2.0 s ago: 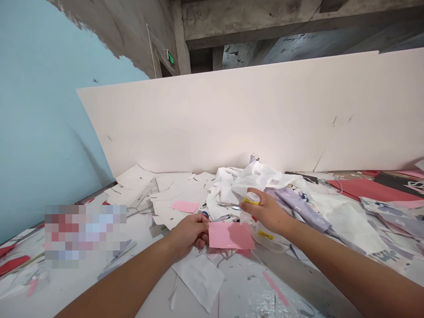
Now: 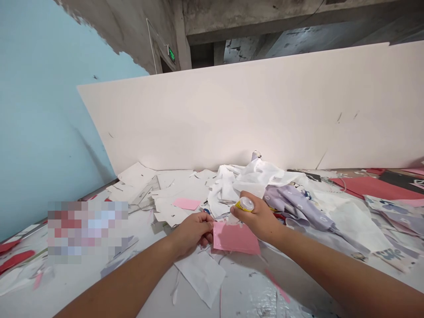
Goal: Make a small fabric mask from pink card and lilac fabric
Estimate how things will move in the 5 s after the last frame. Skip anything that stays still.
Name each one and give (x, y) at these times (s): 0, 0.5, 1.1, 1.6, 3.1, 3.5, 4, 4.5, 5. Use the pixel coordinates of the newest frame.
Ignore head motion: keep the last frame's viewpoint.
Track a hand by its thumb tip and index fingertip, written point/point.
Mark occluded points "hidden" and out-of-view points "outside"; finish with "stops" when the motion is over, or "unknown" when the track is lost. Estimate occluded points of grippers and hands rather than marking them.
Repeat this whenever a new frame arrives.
pink rectangular card: (235, 238) (236, 238) (235, 239) (235, 240) (234, 237) (234, 236) (232, 244) (234, 262) (231, 263)
small glue bottle with yellow label: (244, 206) (242, 207) (237, 209) (235, 210) (238, 208) (248, 186) (255, 210) (282, 249) (316, 275)
right hand: (234, 207)/(248, 210) (231, 208)/(245, 211) (226, 209)/(240, 212) (224, 209)/(239, 213) (231, 211)/(242, 211) (241, 196)/(254, 196) (249, 214)/(240, 198) (280, 257)/(262, 237) (298, 265)/(310, 262)

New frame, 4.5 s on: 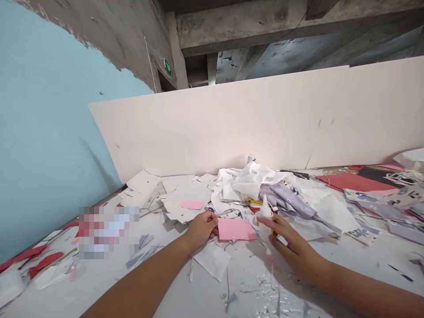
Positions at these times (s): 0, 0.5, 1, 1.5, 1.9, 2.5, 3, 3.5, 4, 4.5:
small glue bottle with yellow label: (266, 220) (288, 235) (287, 230) (286, 218) stops
white rectangular fabric piece: (213, 260) (213, 260) (213, 260) (212, 257) (206, 252) (214, 230) (224, 214) (232, 214) (242, 228) (243, 251)
left hand: (221, 219)/(219, 223) (217, 218)/(217, 221) (211, 216)/(213, 215) (192, 256)/(205, 235) (185, 244)/(195, 231) (206, 223)/(205, 225) (211, 209)/(206, 211) (213, 214)/(208, 213) (194, 222)/(200, 225) (230, 239)/(228, 212)
right hand: (272, 237)/(258, 224) (286, 243)/(294, 240) (290, 238)/(301, 241) (297, 233)/(310, 219) (302, 239)/(309, 227) (257, 300)/(248, 240) (241, 213)/(247, 220) (248, 208)/(249, 208) (253, 207)/(253, 207) (244, 215)/(255, 224)

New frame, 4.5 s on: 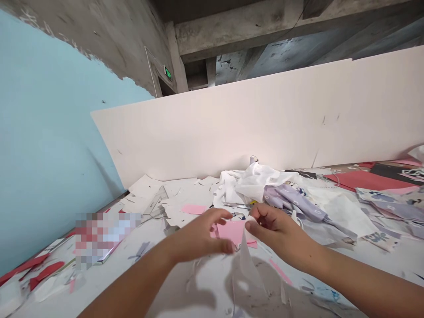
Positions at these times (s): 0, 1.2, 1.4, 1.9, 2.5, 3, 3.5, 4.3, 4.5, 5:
pink rectangular card: (233, 232) (233, 232) (233, 232) (233, 232) (233, 232) (233, 232) (233, 232) (237, 236) (236, 233) (235, 221)
white rectangular fabric piece: (247, 261) (235, 217) (236, 222) (235, 229) (237, 231) (236, 231) (236, 232) (236, 232) (235, 229) (233, 222)
left hand: (232, 247)/(230, 217) (219, 216)/(213, 223) (221, 222)/(213, 229) (221, 228)/(216, 233) (222, 230)/(216, 236) (220, 231)/(215, 236) (220, 231)/(215, 236) (222, 228)/(217, 219) (220, 223)/(216, 214) (217, 217)/(212, 208)
right hand: (247, 220)/(259, 230) (253, 209)/(259, 213) (252, 213)/(257, 218) (252, 221)/(257, 227) (253, 222)/(256, 228) (253, 224)/(253, 224) (255, 226)/(250, 222) (256, 228)/(250, 225) (254, 226)/(252, 218) (250, 221)/(245, 215)

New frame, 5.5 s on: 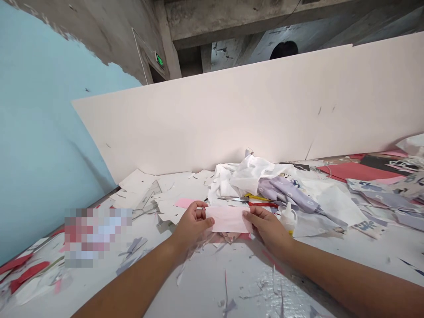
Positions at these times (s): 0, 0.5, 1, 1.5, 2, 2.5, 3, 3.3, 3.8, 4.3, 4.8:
left hand: (213, 216)/(207, 207) (212, 216)/(205, 213) (210, 213)/(203, 208) (210, 212)/(205, 211) (216, 221)/(211, 218) (214, 216)/(210, 220) (215, 222)/(211, 217) (214, 221)/(209, 218) (214, 221)/(211, 217) (214, 219)/(208, 220) (208, 216)/(203, 218)

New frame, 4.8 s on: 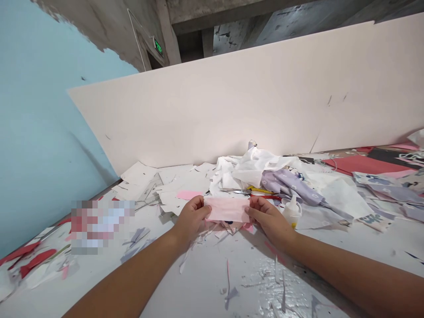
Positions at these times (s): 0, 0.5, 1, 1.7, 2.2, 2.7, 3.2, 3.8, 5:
pink rectangular card: (227, 210) (229, 224) (240, 213) (240, 214) (242, 215) (240, 215) (235, 221) (228, 226) (221, 217)
white rectangular fabric piece: (227, 208) hidden hidden (233, 237) (233, 239) (231, 239) (230, 245) (228, 255) hidden
left hand: (210, 207)/(205, 210) (216, 217)/(222, 218) (220, 236)/(232, 238) (225, 219)/(220, 213) (226, 223)/(222, 220) (226, 221)/(219, 214) (226, 220)/(222, 213) (221, 209)/(218, 208) (206, 196)/(198, 192)
right hand: (245, 207)/(248, 207) (234, 224)/(228, 225) (252, 201)/(234, 200) (247, 202)/(242, 203) (245, 203)/(241, 203) (247, 200)/(240, 204) (243, 202)/(237, 206) (232, 213)/(229, 219) (234, 222)/(236, 226)

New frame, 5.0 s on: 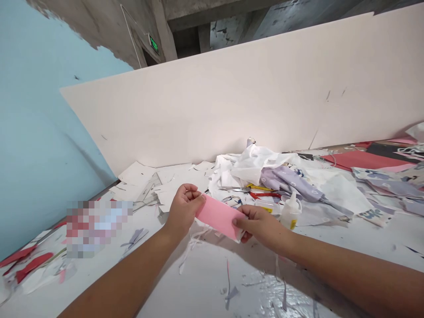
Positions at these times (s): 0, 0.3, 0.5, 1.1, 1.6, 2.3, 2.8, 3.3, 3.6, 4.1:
pink rectangular card: (219, 216) (226, 211) (226, 208) (232, 193) (236, 192) (227, 221) (238, 193) (236, 197) stops
left hand: (204, 195)/(196, 191) (208, 200)/(200, 194) (203, 197)/(200, 192) (237, 245)/(248, 232) (234, 217)/(236, 204) (228, 194)/(234, 186) (210, 190)/(215, 193) (206, 219)/(208, 206) (233, 259)/(241, 230) (220, 228)/(218, 236)
right hand: (233, 221)/(235, 225) (240, 204)/(245, 210) (242, 201)/(247, 207) (247, 194)/(253, 201) (248, 194)/(249, 196) (242, 210)/(249, 217) (252, 194)/(253, 199) (249, 197)/(250, 201) (248, 197)/(251, 201) (247, 197)/(253, 204)

